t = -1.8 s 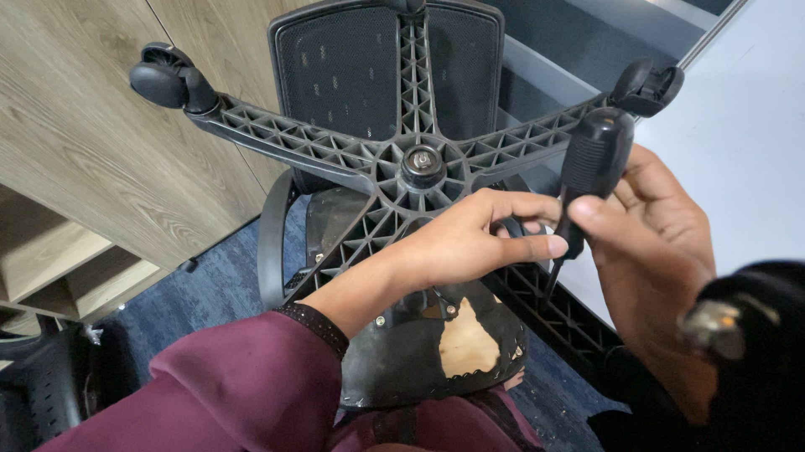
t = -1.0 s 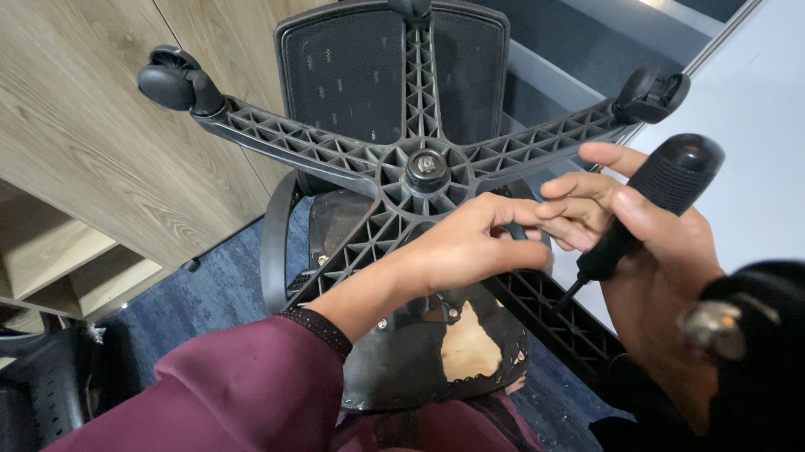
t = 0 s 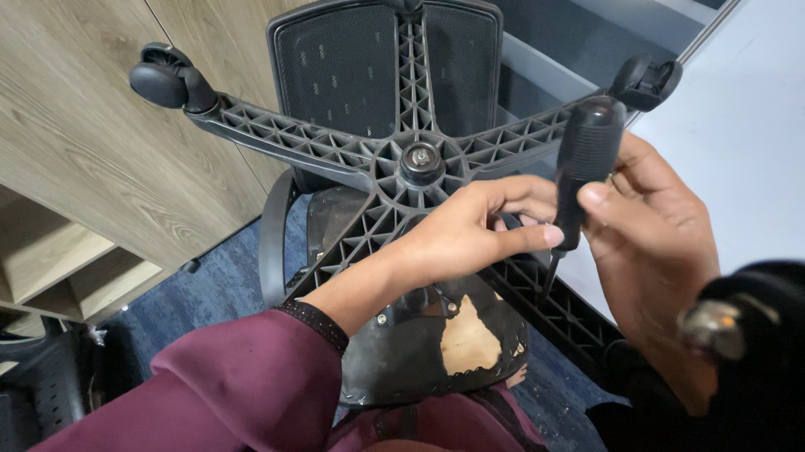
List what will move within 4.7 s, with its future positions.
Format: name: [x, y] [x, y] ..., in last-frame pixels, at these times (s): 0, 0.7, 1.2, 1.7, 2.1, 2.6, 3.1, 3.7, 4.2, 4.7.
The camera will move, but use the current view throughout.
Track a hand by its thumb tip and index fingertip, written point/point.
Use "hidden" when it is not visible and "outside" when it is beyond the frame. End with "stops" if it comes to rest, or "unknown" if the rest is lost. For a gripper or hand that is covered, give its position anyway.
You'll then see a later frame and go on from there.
black-handled screwdriver: [580, 180] [584, 175] [587, 175] [603, 182] [592, 177] [583, 173] [584, 175] [578, 175] [580, 176] [588, 176]
left hand: [557, 239]/[570, 218] [548, 233]/[564, 218] [558, 231]/[566, 216] [572, 253]/[580, 222] [572, 254]/[568, 207] [562, 257]/[556, 220] [567, 238]/[585, 192] [563, 229]/[591, 192] [555, 230]/[582, 199] [560, 239]/[580, 229]
right hand: [590, 185]/[570, 138] [612, 186]/[589, 145] [607, 181]/[587, 140] [585, 198]/[582, 137] [596, 188]/[586, 144] [605, 175]/[582, 146] [618, 175]/[594, 134] [606, 174]/[599, 127] [621, 176]/[576, 143] [614, 179]/[596, 136]

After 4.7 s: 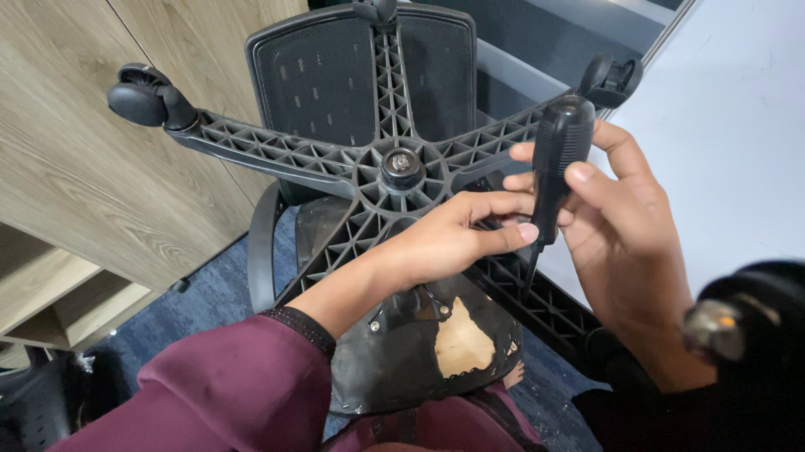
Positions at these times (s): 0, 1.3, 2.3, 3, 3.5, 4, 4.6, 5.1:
black-handled screwdriver: [556, 172] [575, 170] [556, 169] [558, 172] [554, 169] [552, 173] [576, 169] [550, 168]
left hand: [535, 234]/[555, 224] [534, 231]/[545, 208] [538, 255]/[532, 232] [536, 251]/[533, 224] [520, 226]/[529, 218] [543, 255]/[533, 220] [542, 254]/[543, 228] [531, 239]/[549, 219]
right hand: [576, 173]/[559, 134] [599, 167]/[547, 125] [559, 172]/[552, 129] [545, 173]/[543, 141] [566, 169]/[558, 127] [576, 171]/[532, 146] [549, 176]/[550, 133] [567, 169]/[558, 122]

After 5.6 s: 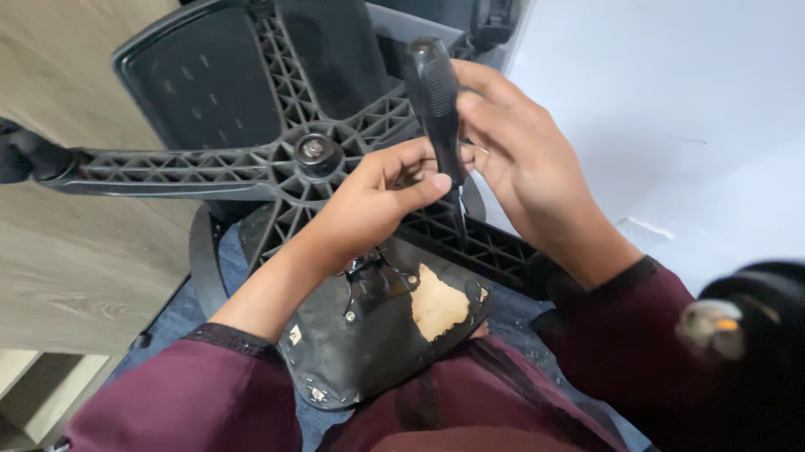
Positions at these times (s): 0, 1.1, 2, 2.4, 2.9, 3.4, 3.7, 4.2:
black-handled screwdriver: [440, 117] [443, 144] [444, 113] [456, 128] [446, 124] [458, 131] [445, 131] [457, 136]
left hand: [444, 186]/[465, 160] [447, 175]/[451, 133] [451, 166]/[461, 134] [448, 174]/[461, 140] [446, 162]/[456, 137] [460, 185]/[463, 146] [459, 185]/[464, 154] [445, 172]/[455, 128]
right hand: [474, 99]/[433, 71] [472, 111]/[448, 88] [469, 97]/[424, 75] [522, 84]/[425, 71] [480, 106]/[430, 64] [519, 84]/[420, 86] [478, 104]/[418, 99] [491, 94]/[429, 83]

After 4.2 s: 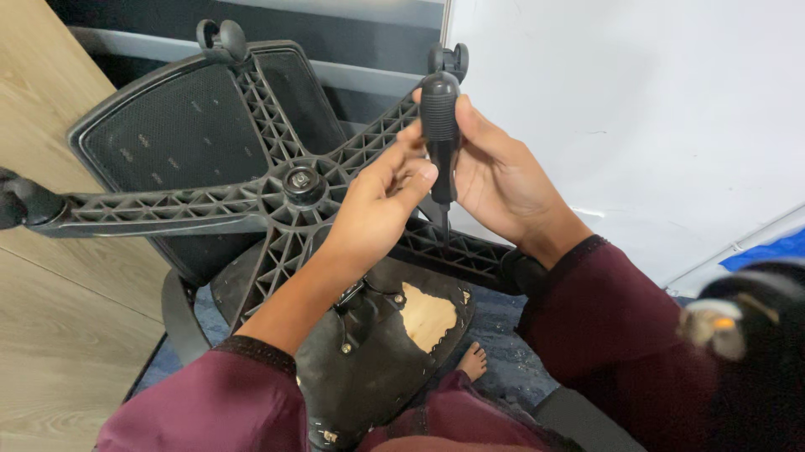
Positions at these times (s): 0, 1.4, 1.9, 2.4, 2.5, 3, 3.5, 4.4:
left hand: [434, 171]/[436, 135] [445, 173]/[453, 148] [450, 183]/[450, 164] [461, 188]/[450, 169] [445, 187]/[443, 176] [451, 194]/[442, 172] [455, 193]/[444, 170] [455, 183]/[453, 158]
right hand: [467, 97]/[414, 97] [472, 89]/[416, 91] [493, 91]/[420, 96] [461, 118]/[424, 98] [482, 97]/[416, 98] [455, 124]/[425, 105] [459, 119]/[432, 104] [478, 92]/[423, 94]

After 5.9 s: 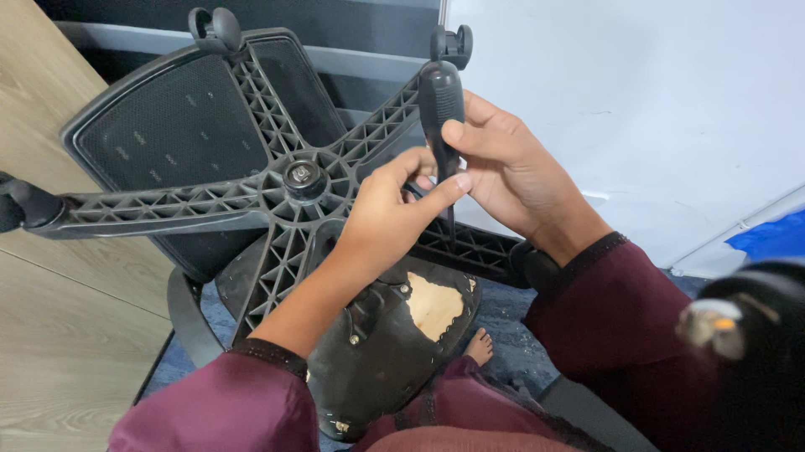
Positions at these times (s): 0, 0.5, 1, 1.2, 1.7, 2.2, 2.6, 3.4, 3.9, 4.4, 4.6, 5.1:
black-handled screwdriver: [444, 129] [455, 127] [464, 115] [468, 113] [472, 114] [462, 129] [473, 134] [468, 144] [470, 137] [502, 146] [498, 142] [460, 137]
left hand: [464, 187]/[444, 183] [445, 182]/[455, 168] [452, 172]/[462, 135] [455, 171]/[463, 133] [462, 173]/[468, 139] [459, 180]/[470, 149] [466, 187]/[474, 160] [468, 198]/[468, 174] [470, 196]/[462, 149] [450, 179]/[459, 132] [451, 180]/[463, 146] [459, 189]/[467, 169]
right hand: [455, 122]/[417, 103] [483, 88]/[444, 81] [498, 88]/[446, 71] [504, 86]/[451, 69] [510, 92]/[455, 77] [482, 113]/[443, 97] [459, 148]/[456, 107] [453, 163]/[438, 108] [465, 139]/[449, 97] [471, 150]/[456, 79] [471, 133]/[492, 35] [486, 117]/[447, 77]

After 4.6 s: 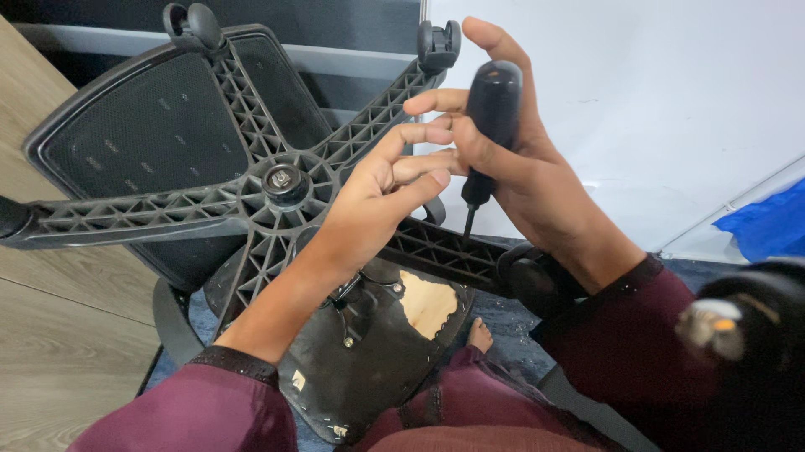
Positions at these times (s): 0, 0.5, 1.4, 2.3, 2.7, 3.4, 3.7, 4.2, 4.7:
black-handled screwdriver: [488, 136] [448, 131] [463, 130] [466, 131] [461, 134] [444, 140] [439, 124] [435, 134] [455, 128]
left hand: [440, 176]/[452, 140] [449, 186]/[457, 164] [460, 183]/[463, 164] [481, 192]/[479, 167] [470, 195]/[457, 172] [458, 197]/[453, 177] [457, 179]/[451, 147] [450, 172]/[442, 144] [452, 179]/[449, 133]
right hand: [459, 127]/[478, 21] [474, 108]/[431, 68] [459, 136]/[441, 95] [478, 124]/[450, 77] [453, 127]/[424, 91] [427, 149]/[445, 64] [445, 132]/[449, 60] [461, 135]/[462, 100] [446, 123]/[438, 93]

